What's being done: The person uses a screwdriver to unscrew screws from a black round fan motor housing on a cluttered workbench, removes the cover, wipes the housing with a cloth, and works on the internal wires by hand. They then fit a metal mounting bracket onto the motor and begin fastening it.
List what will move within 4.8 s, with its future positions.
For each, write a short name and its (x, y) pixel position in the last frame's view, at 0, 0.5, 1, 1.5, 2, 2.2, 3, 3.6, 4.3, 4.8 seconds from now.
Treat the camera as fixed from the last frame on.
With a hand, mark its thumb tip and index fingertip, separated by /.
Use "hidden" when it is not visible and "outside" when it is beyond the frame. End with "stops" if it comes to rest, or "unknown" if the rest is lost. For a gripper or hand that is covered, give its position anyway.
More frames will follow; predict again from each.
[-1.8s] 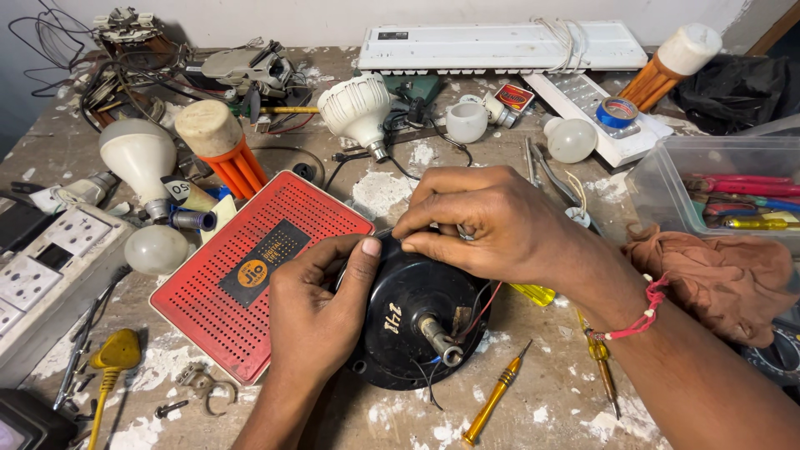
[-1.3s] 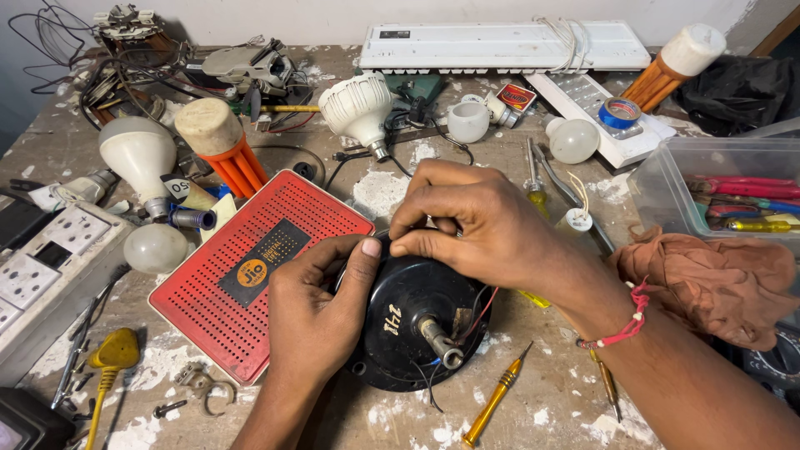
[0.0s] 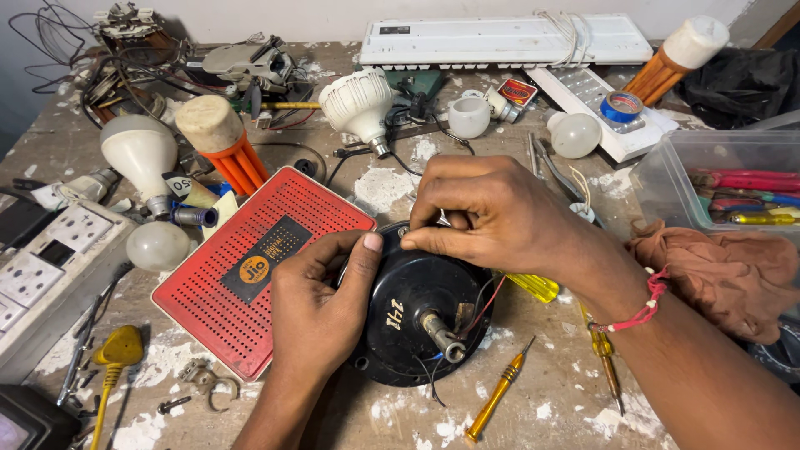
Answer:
black round fan motor: (419, 309) (417, 310) (416, 311) (403, 320) (400, 405) outside (353, 449) (357, 428) outside outside
large yellow-handled screwdriver: (525, 283) (525, 283) (525, 283) (525, 283) (528, 287) (636, 362) outside outside outside outside
small metal screw: (402, 231) (402, 233) (400, 235) (393, 243) (407, 335) (423, 398) (370, 373) (406, 303) (417, 363) (396, 385)
left hand: (374, 240)/(378, 242) (372, 240)/(375, 240) (369, 242)/(372, 242) (359, 252)/(360, 253) (362, 346)/(347, 309) (376, 413)/(349, 361) (324, 391)/(298, 353) (330, 374)/(306, 340) (340, 448)/(299, 411) outside/(289, 415)
right hand: (408, 247)/(417, 229) (402, 249)/(420, 226) (406, 244)/(401, 218) (443, 168)/(457, 170) (548, 299)/(569, 275) (660, 390)/(681, 336) outside outside outside outside

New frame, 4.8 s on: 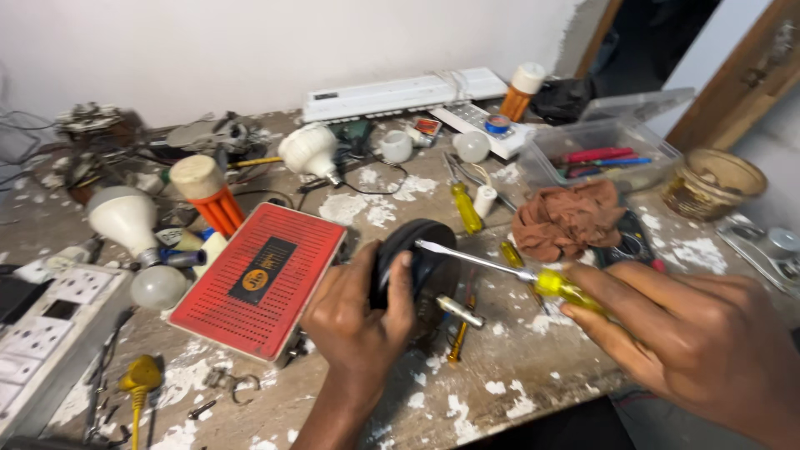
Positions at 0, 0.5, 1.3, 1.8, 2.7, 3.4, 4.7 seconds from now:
black round fan motor: (414, 278) (427, 285) (429, 291) (430, 285) (432, 287) (431, 288) (421, 285)
large yellow-handled screwdriver: (545, 281) (565, 292) (559, 303) (560, 308) (567, 303) (564, 307) (554, 293)
small metal screw: (416, 243) (430, 250) (426, 256) (429, 253) (431, 254) (432, 256) (423, 250)
left hand: (395, 254)/(373, 240) (408, 262)/(383, 249) (411, 267)/(387, 252) (413, 265)/(391, 251) (414, 265)/(389, 250) (413, 268)/(389, 252) (394, 261)/(374, 246)
right hand: (583, 325)/(586, 276) (578, 334)/(585, 287) (574, 349)/(575, 280) (562, 338)/(565, 280) (562, 320)/(568, 294) (559, 313)/(541, 301) (541, 306)/(528, 272)

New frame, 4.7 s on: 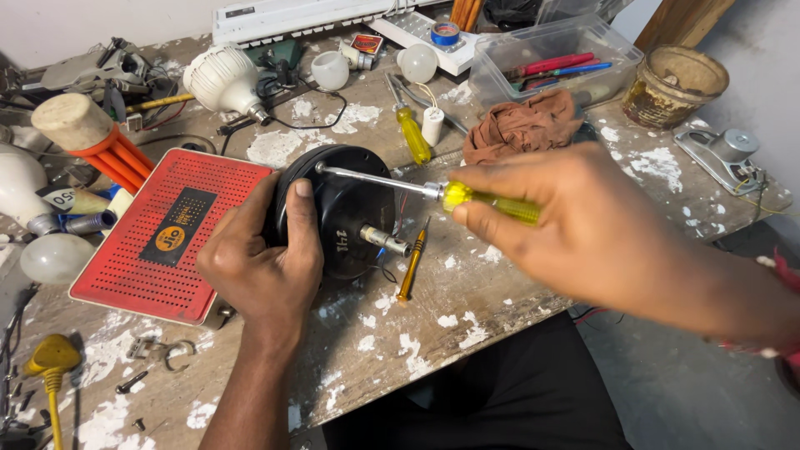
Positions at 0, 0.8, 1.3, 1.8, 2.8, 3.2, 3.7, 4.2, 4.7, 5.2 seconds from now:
black round fan motor: (335, 212) (300, 209) (301, 212) (302, 208) (321, 211) (317, 218) (328, 220) (313, 218) (321, 213) (311, 214)
large yellow-handled screwdriver: (452, 195) (396, 160) (409, 157) (391, 152) (437, 174) (410, 154) (429, 174) (406, 172) (442, 176) (423, 160)
small metal screw: (320, 167) (267, 158) (277, 163) (265, 157) (302, 164) (288, 163) (308, 166) (286, 169) (307, 164) (289, 165)
left hand: (296, 186)/(270, 171) (254, 176)/(235, 173) (258, 179)/(232, 175) (256, 174)/(233, 174) (285, 182)/(253, 168) (267, 181)/(255, 179) (283, 180)/(261, 171) (272, 186)/(238, 177) (291, 184)/(257, 169) (274, 184)/(242, 167)
right hand: (461, 218)/(449, 181) (427, 182)/(399, 135) (424, 182)/(425, 140) (418, 182)/(403, 132) (430, 199)/(432, 179) (472, 148)/(408, 112) (434, 194)/(426, 169) (467, 175)/(431, 140) (446, 202)/(443, 178) (431, 185)/(446, 127)

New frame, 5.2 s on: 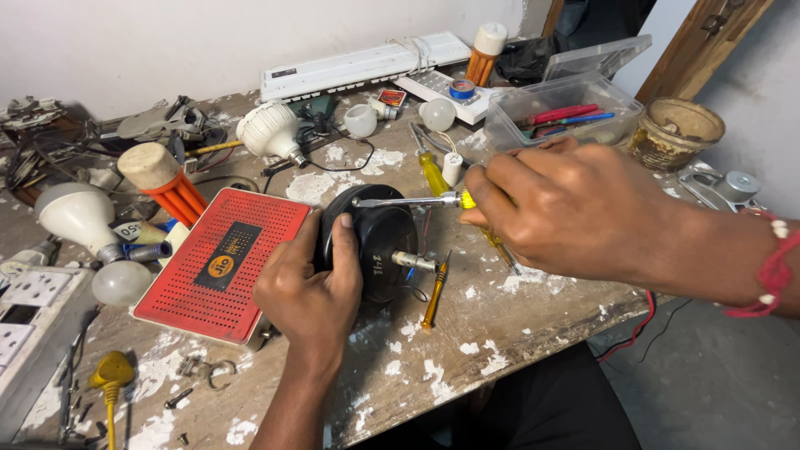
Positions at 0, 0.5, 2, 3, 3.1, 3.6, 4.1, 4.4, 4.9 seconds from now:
black round fan motor: (366, 244) (375, 246) (355, 236) (384, 242) stops
large yellow-handled screwdriver: (465, 199) (481, 207) (444, 218) stops
small metal screw: (355, 202) (370, 205) (324, 188) (349, 189) (354, 189) hidden hidden hidden hidden
left hand: (339, 218)/(312, 205) (354, 221)/(329, 208) (310, 201)/(301, 206) (333, 193)/(329, 198) (339, 192)/(336, 202) (328, 200)/(322, 202) (167, 375)/(158, 366) (166, 397)/(158, 396) (331, 236)/(321, 232)
right hand: (471, 219)/(482, 172) (483, 224)/(486, 199) (429, 196)/(430, 188) (387, 208)/(385, 190) (390, 202)/(386, 187) (376, 210)/(378, 188) (365, 208)/(370, 184) (341, 218)/(341, 196) (385, 198)/(381, 184)

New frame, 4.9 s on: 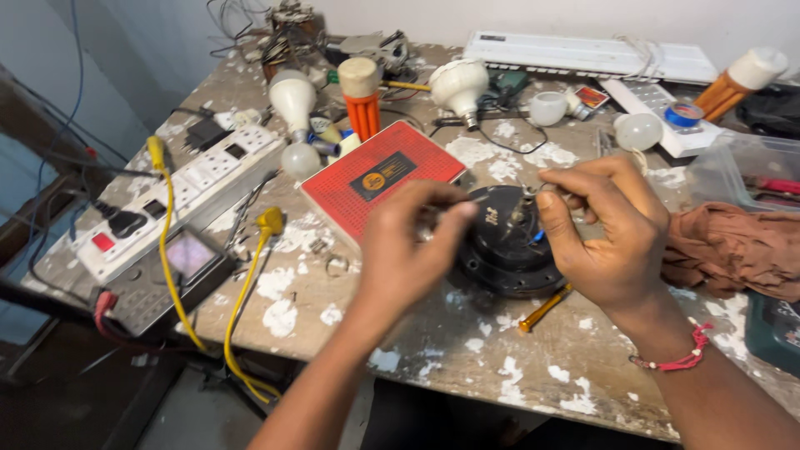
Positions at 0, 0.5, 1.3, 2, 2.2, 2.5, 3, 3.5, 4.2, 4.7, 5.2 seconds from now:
black round fan motor: (510, 243) (510, 243) (510, 243) (507, 237) (507, 240) (508, 241) (501, 241) (498, 239) (487, 245) (509, 249) (546, 238)
small metal screw: hidden hidden (596, 228) (563, 259) (558, 261) (550, 263) (538, 267) (525, 270) (534, 277) hidden hidden
small metal screw: hidden (572, 166) hidden hidden hidden hidden hidden hidden hidden hidden (621, 189)
left hand: (472, 204)/(464, 196) (613, 155)/(604, 155) (510, 162)/(488, 160) (509, 179)/(505, 176) (498, 176)/(484, 168) (512, 166)/(502, 156) (510, 178)/(491, 169) (510, 175)/(504, 172) (494, 174)/(482, 174) (531, 171)/(526, 175) (576, 197)/(571, 170)
right hand: (543, 192)/(548, 176) (645, 159)/(635, 148) (603, 177)/(606, 160) (563, 266)/(565, 252) (570, 240)/(567, 243) (589, 214)/(583, 205) (589, 212)/(578, 197) (577, 229)/(569, 235) (556, 212)/(544, 220) (576, 180)/(558, 191) (638, 164)/(617, 176)

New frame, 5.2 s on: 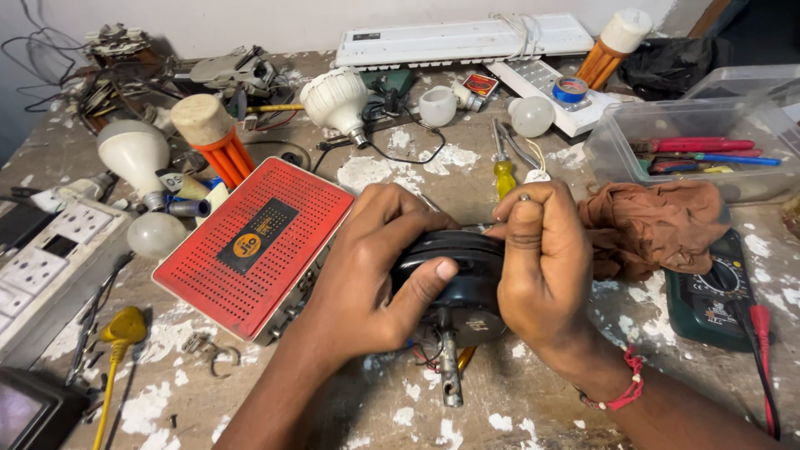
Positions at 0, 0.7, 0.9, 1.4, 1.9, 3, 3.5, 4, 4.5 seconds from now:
black round fan motor: (452, 285) (456, 276) (450, 270) (432, 256) (429, 261) (440, 262) (437, 263) (431, 266) (423, 275)
large yellow-handled screwdriver: (495, 274) (495, 274) (495, 274) (495, 274) (495, 274) (495, 274) (495, 274) (508, 277) (586, 193)
small metal screw: (524, 198) (496, 197) (489, 197) (471, 197) (431, 221) (446, 222) (446, 218) (422, 209) (416, 213)
left hand: (457, 269)/(448, 227) (455, 255)/(437, 213) (431, 231)/(420, 206) (402, 200)/(402, 196) (407, 205)/(402, 198) (429, 222)/(412, 204) (436, 232)/(413, 206) (410, 216)/(401, 204) (406, 221)/(394, 209)
right hand: (523, 204)/(506, 214) (511, 186)/(499, 194) (514, 163)/(502, 172) (481, 213)/(472, 189) (440, 240)/(437, 217) (453, 230)/(457, 214) (458, 224)/(469, 204) (511, 306)/(515, 259) (629, 255)/(650, 206)

